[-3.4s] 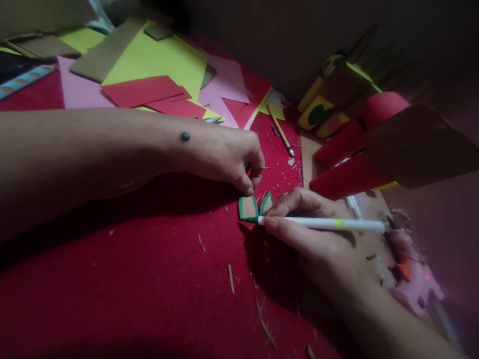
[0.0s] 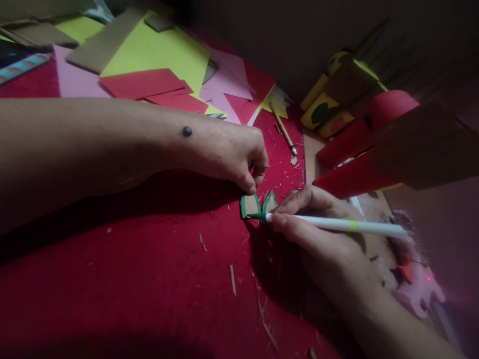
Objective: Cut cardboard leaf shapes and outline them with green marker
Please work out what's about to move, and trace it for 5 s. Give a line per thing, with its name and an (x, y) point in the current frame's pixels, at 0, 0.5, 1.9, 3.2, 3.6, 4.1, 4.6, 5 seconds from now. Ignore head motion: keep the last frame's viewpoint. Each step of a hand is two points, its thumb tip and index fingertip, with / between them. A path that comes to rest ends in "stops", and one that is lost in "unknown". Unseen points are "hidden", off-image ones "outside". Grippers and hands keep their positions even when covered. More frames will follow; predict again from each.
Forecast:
white marker with green tip and lime band: (334, 224) (333, 225) (343, 213) (350, 212) (344, 212) (335, 212) (322, 211) (314, 210)
left hand: (246, 187)/(245, 190) (244, 186)/(246, 191) (249, 167)/(243, 164) (251, 160)/(245, 149) (260, 141)/(239, 148) (253, 187)/(233, 187) (245, 190)/(234, 195) (241, 187)/(229, 194)
right hand: (261, 217)/(282, 222) (263, 215)/(282, 223) (284, 193)/(296, 204) (317, 166)/(294, 182) (296, 192)/(303, 191) (288, 196)/(293, 198) (276, 202)/(285, 210) (270, 204)/(280, 207)

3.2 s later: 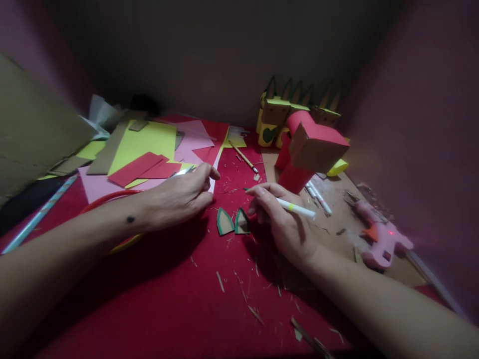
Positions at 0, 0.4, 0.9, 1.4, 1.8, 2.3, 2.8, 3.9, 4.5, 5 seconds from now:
white marker with green tip and lime band: (285, 205) (282, 207) (278, 208) (268, 212) (265, 212) (266, 214) (272, 215) (272, 214) stops
left hand: (216, 192)/(215, 184) (217, 179)/(207, 187) (222, 211)/(209, 216) (223, 214)/(216, 221) (220, 213)/(213, 222) (219, 214)/(212, 221) (219, 214)/(211, 222) stops
right hand: (250, 184)/(246, 198) (248, 205)/(253, 202) (244, 209)/(249, 209) (237, 216)/(244, 220) (235, 219)/(241, 219) (238, 219)/(242, 220) (244, 224)/(245, 223) stops

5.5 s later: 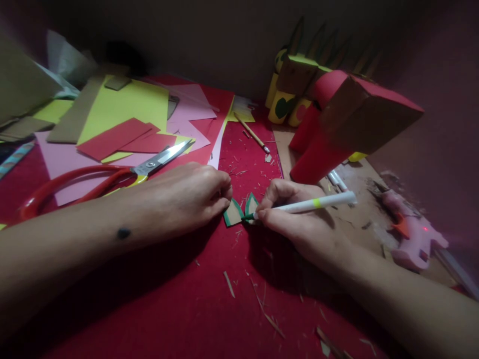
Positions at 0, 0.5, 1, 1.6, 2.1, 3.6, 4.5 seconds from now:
white marker with green tip and lime band: (302, 205) (312, 200) (297, 204) (302, 201) (299, 200) (314, 191) (289, 203)
left hand: (222, 201)/(217, 211) (222, 201)/(215, 214) (222, 201)/(217, 212) (225, 200)/(218, 211) (219, 190)/(218, 200) (222, 192)/(219, 199) (224, 201)/(223, 208)
right hand: (260, 219)/(264, 220) (263, 212)/(271, 214) (256, 214)/(261, 216) (259, 209)/(263, 211) (252, 202)/(262, 207) (263, 182)/(274, 188) (246, 198)/(255, 207)

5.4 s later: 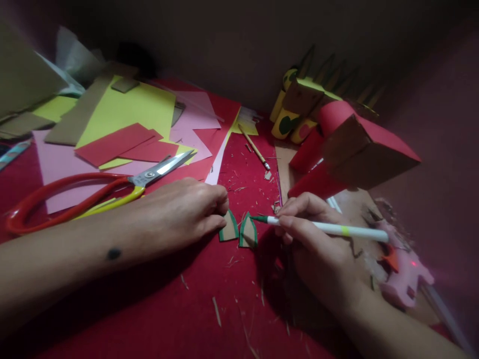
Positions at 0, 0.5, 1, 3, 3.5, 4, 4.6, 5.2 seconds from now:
white marker with green tip and lime band: (325, 228) (326, 224) (329, 208) hidden (352, 203) stops
red paper and cardboard figure: (342, 153) (342, 153) (342, 153) (342, 153) (342, 153) (342, 153) (349, 156) (359, 156)
left hand: (221, 218)/(216, 222) (224, 200)/(226, 193) (228, 196)/(216, 203) (211, 190)/(219, 188) (218, 178)/(221, 180) (221, 184)/(223, 187) (316, 192)/(316, 159) (318, 203)/(317, 175)
right hand: (274, 217)/(284, 226) (276, 212)/(287, 214) (288, 196)/(300, 205) unknown

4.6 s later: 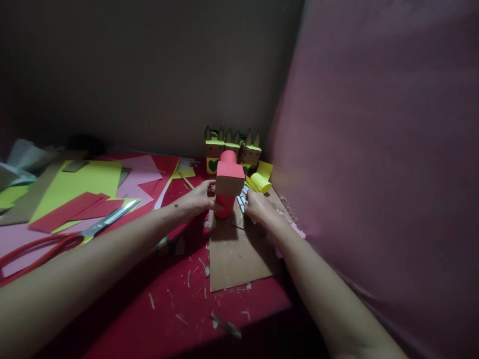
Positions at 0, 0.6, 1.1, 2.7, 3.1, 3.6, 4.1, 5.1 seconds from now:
white marker with magenta band: hidden hidden (274, 205) (258, 198) (243, 196) (231, 197) (248, 203) (205, 227)
red paper and cardboard figure: (228, 183) (223, 184) (223, 185) (222, 184) (212, 188) (194, 190) (173, 184) (183, 191)
left hand: (226, 208)/(228, 186) (227, 214)/(228, 196) unknown
right hand: (247, 206)/(244, 199) (241, 206)/(239, 200) (253, 212)/(258, 215) (235, 200)/(246, 188) (224, 201)/(230, 189) (211, 205)/(216, 188) (222, 181)/(212, 178) (179, 209)/(182, 208)

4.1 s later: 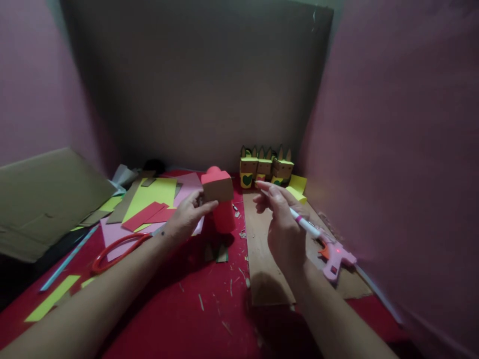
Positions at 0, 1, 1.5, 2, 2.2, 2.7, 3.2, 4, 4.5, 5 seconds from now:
white marker with magenta band: (292, 212) (250, 234) (248, 236) (249, 236) (249, 236) (249, 236) (250, 238) stops
red paper and cardboard figure: (218, 194) (227, 201) stops
left hand: (220, 201)/(215, 191) (229, 213)/(223, 200) (230, 214)/(224, 201) stops
right hand: (265, 191)/(256, 188) (227, 215)/(230, 215) (226, 216)/(228, 218) (229, 215)/(227, 217) (231, 215)/(229, 218) (230, 216)/(228, 219) (231, 217)/(229, 222) stops

